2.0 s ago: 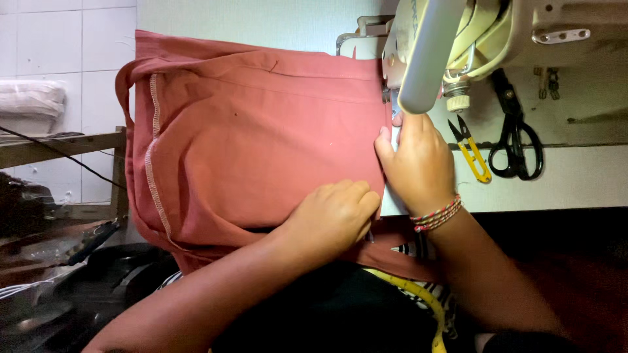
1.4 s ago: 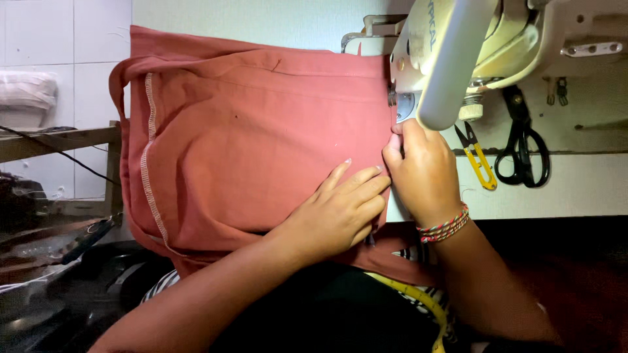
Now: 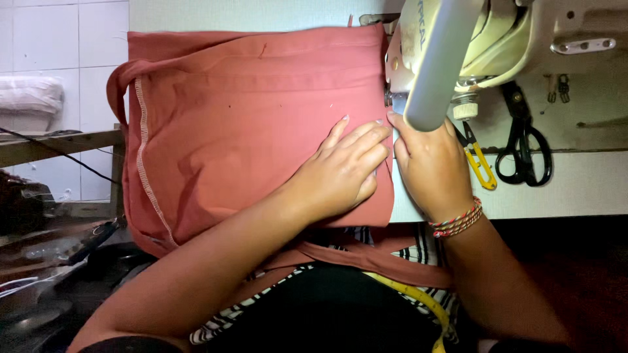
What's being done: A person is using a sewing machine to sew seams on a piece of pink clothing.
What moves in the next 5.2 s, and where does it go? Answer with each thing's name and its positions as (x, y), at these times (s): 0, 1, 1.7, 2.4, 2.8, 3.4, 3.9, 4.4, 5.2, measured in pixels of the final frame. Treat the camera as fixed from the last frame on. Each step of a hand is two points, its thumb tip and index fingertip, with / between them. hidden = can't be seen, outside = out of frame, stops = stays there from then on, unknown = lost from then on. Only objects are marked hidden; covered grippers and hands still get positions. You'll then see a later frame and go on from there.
left hand: (371, 173)/(380, 158) (290, 142)/(292, 104) (348, 223)/(366, 197) (352, 234)/(363, 198) (354, 235)/(364, 203) (368, 239)/(377, 209) (363, 236)/(375, 205) (371, 220)/(376, 210) (371, 204)/(383, 190)
right hand: (401, 135)/(391, 115) (348, 229)/(338, 224) (345, 267)/(347, 263) (382, 165)/(372, 163) (383, 179)/(377, 178) (382, 190)/(392, 190) (390, 159)/(398, 144) (394, 140)/(398, 137) (400, 147)/(391, 136)

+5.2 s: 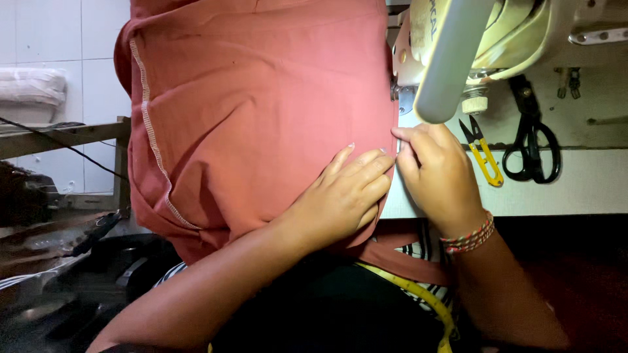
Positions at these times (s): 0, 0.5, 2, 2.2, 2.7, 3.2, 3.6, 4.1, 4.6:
left hand: (374, 199)/(386, 185) (372, 180)/(385, 167) (350, 216)/(370, 192) (348, 215)/(369, 191) (353, 214)/(364, 194) (364, 220)/(374, 201) (364, 223)/(377, 199) (366, 210)/(367, 202) (367, 202)/(373, 191)
right hand: (404, 142)/(395, 131) (403, 146)/(392, 130) (400, 146)/(385, 142) (392, 155)/(389, 152) (390, 175)/(387, 171) (389, 187)/(393, 182) (381, 170)/(390, 164) (401, 141)/(408, 142) (400, 134)/(404, 135)

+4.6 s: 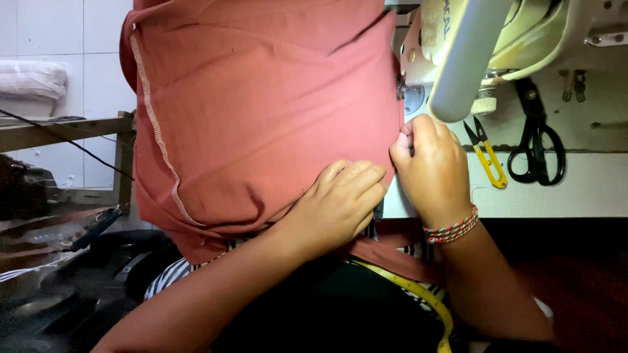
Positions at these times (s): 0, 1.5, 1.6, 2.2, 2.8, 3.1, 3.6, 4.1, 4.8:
left hand: (372, 202)/(378, 191) (383, 155)/(383, 153) (380, 154)/(381, 151) (366, 210)/(373, 181) (342, 211)/(358, 193) (350, 216)/(363, 200) (368, 228)/(385, 210) (367, 222)/(376, 204) (371, 209)/(380, 195)
right hand: (406, 134)/(410, 135) (412, 129)/(401, 110) (413, 132)/(400, 114) (397, 147)/(388, 144) (389, 170)/(384, 166) (386, 184)/(388, 178) (394, 190)/(405, 191) (397, 154)/(410, 145) (407, 141)/(411, 143)

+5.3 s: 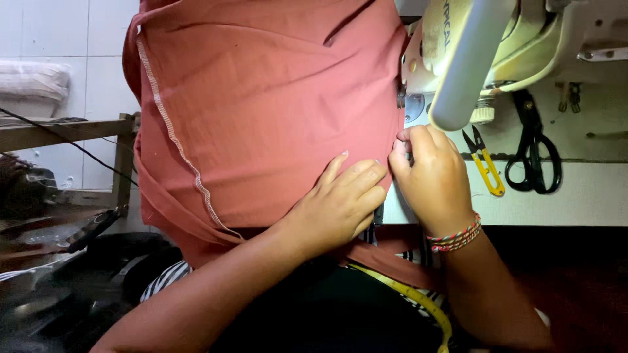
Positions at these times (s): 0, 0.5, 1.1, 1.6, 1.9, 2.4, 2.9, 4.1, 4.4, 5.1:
left hand: (372, 208)/(380, 194) (374, 187)/(380, 177) (379, 163)/(381, 161) (382, 164)/(387, 145) (353, 205)/(361, 178) (329, 204)/(345, 188) (337, 210)/(346, 194) (377, 213)/(375, 214) (378, 209)/(386, 199) (380, 204)/(390, 193)
right hand: (403, 142)/(405, 139) (411, 155)/(403, 143) (411, 137)/(403, 117) (414, 134)/(404, 116) (395, 148)/(382, 137) (381, 158)/(377, 153) (371, 173)/(368, 169) (398, 146)/(412, 136) (404, 143)/(410, 140) (413, 147)/(405, 135)

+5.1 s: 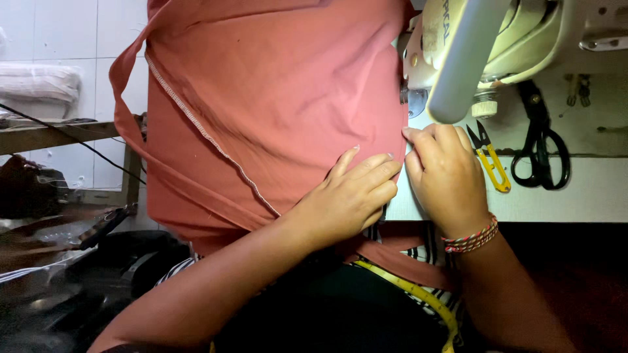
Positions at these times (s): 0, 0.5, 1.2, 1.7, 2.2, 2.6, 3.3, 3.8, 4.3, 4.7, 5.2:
pink garment: (270, 118) (270, 114) (269, 121) (266, 130) (272, 127) (280, 164) (255, 141) (267, 141) (268, 143) stops
left hand: (383, 201)/(392, 190) (385, 180)/(395, 167) (307, 174)/(307, 137) (229, 240)/(228, 239) (210, 146)/(196, 103) (139, 119)/(145, 70) (41, 130)/(26, 73) (401, 237)/(395, 196) (359, 237)/(381, 202) (364, 238)/(377, 197) (378, 240)/(392, 207)
right hand: (415, 144)/(408, 132) (414, 136)/(406, 123) (362, 222)/(350, 194) (314, 252)/(306, 248) (281, 239)/(286, 263) (403, 309)/(375, 275) (336, 278)/(355, 298) (332, 295)/(341, 306) (400, 213)/(399, 214) (394, 171)/(384, 171) (398, 185)/(405, 186)

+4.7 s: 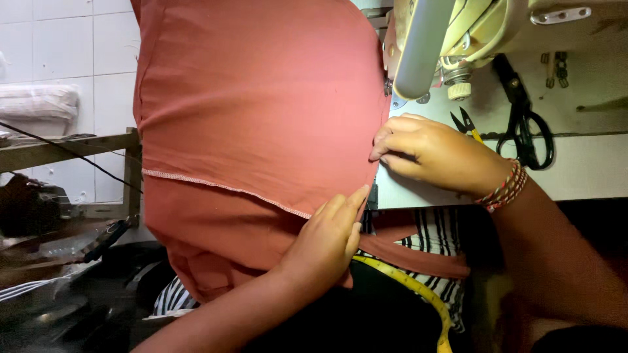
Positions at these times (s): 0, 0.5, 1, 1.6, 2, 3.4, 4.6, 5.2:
left hand: (357, 227)/(367, 187) (371, 229)/(382, 196) (354, 247)/(378, 192) (373, 205)/(379, 193) (370, 206)/(380, 191) (379, 142)/(384, 130) (376, 198)/(385, 169) (375, 196)/(386, 171)
right hand: (381, 160)/(372, 161) (386, 173)/(393, 174) (387, 147)/(394, 132) (392, 128)/(396, 125) (403, 146)/(392, 130) (405, 150)/(407, 145) (396, 164)/(412, 171) (398, 164)/(405, 167)

